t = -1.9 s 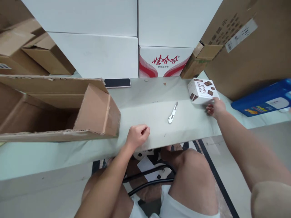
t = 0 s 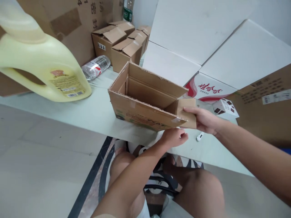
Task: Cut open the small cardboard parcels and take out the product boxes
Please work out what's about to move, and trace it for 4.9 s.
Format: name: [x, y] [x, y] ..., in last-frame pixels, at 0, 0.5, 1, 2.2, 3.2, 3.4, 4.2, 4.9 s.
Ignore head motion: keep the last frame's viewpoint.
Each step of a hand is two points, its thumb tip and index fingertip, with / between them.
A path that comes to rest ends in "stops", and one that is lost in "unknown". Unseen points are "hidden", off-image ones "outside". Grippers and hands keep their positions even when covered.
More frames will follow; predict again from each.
cardboard box with green print: [148, 100] [259, 106] [266, 139] [249, 116] [239, 105] [240, 105] [231, 98] [231, 98]
left hand: [186, 134]/[182, 140] [188, 144]/[183, 147] [185, 136]/[179, 141] [185, 134]/[179, 139] [184, 133]/[179, 137] [185, 133]/[179, 138] [186, 133]/[180, 137] [177, 130]/[171, 135]
right hand: [181, 110]/[179, 110] [275, 151]/[277, 142] outside [277, 137]/[267, 131] [265, 111]/[267, 109] [266, 113]/[265, 111] unknown

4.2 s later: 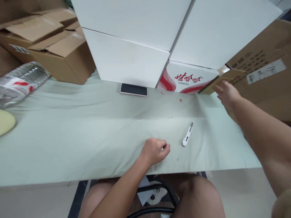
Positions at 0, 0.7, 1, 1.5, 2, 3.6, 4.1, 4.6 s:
narrow brown cardboard parcel: [65, 58] [65, 58] [67, 65] [83, 89] [152, 133] [169, 143] [164, 145] [163, 145]
white utility knife: [187, 134] hidden hidden hidden hidden [222, 119] [192, 163] [189, 159]
left hand: [167, 145]/[161, 153] [148, 153]/[143, 160] [139, 153]/[131, 159] [111, 150]/[111, 149] [117, 132]/[119, 115] [145, 155]/[139, 131] [145, 161]/[142, 141] [144, 159]/[142, 142]

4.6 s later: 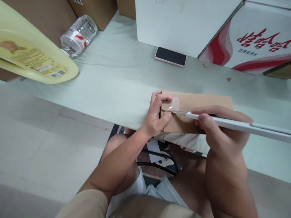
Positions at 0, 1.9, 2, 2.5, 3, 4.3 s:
narrow brown cardboard parcel: [196, 110] [191, 113] [190, 114] [187, 121] [195, 123] [177, 119]
yellow product box: hidden [183, 109] [191, 110] [191, 122] [186, 124] [158, 109]
white utility knife: [234, 125] hidden hidden [226, 109] stops
left hand: [172, 117]/[172, 103] [171, 106]/[158, 105] [171, 107]/[168, 109] [147, 112]/[161, 114] [159, 112]/[151, 101] [139, 101]/[126, 118]
right hand: [197, 114]/[190, 116] [224, 111]/[221, 109] [235, 109]/[227, 107] [233, 143]/[203, 132] unknown

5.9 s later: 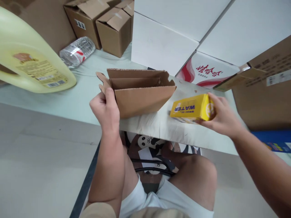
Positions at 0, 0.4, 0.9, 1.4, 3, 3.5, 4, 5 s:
narrow brown cardboard parcel: [139, 92] [137, 91] [137, 91] [137, 91] [137, 91] [137, 91] [137, 91] [146, 90]
yellow product box: [192, 108] [189, 108] [192, 106] [195, 104] [237, 119] [232, 103] [229, 93] [229, 87]
left hand: [107, 90]/[105, 107] [158, 110]/[147, 122] [177, 119]/[173, 108] [188, 113]/[179, 97] [202, 128]/[198, 118] [188, 126]/[185, 129] [186, 129]/[181, 134] [183, 130]/[174, 136]
right hand: [192, 120]/[200, 94] [192, 117]/[204, 100] unknown

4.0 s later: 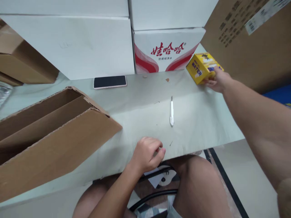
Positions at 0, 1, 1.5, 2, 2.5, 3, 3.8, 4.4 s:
narrow brown cardboard parcel: [52, 136] [51, 137] [243, 96] [233, 77] [211, 56] [202, 59] stops
yellow product box: [204, 68] [194, 64] [194, 64] [194, 64] hidden hidden hidden hidden
taped brown cardboard parcel: [26, 59] [26, 59] [26, 59] [26, 59] [26, 59] [26, 59] [27, 61] [33, 71]
left hand: [162, 147]/[161, 153] [151, 158]/[146, 168] [156, 165]/[149, 176] [157, 154]/[150, 165] [155, 143]/[151, 153] [153, 143]/[149, 152] [89, 150]/[78, 170] [75, 148]/[76, 162]
right hand: [212, 68]/[202, 74] [95, 106]/[96, 106] [285, 117]/[289, 107] [262, 75]/[255, 80] [234, 66]/[228, 65] [190, 69]/[184, 76] outside [12, 98]/[0, 77]

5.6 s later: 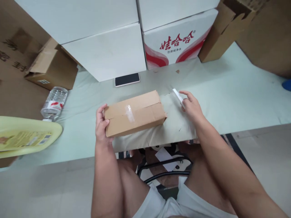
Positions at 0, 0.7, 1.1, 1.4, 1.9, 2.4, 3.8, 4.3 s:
white utility knife: [179, 97] [195, 123] [176, 129] [177, 128] [178, 127] hidden hidden [190, 123]
taped brown cardboard parcel: [135, 114] [154, 121] stops
left hand: [108, 120]/[105, 106] [133, 129]/[128, 115] [132, 129]/[129, 118] stops
right hand: [182, 102]/[178, 93] [193, 120]/[179, 123] [167, 128]/[161, 130] [166, 125]/[160, 129] [163, 124]/[159, 130] unknown

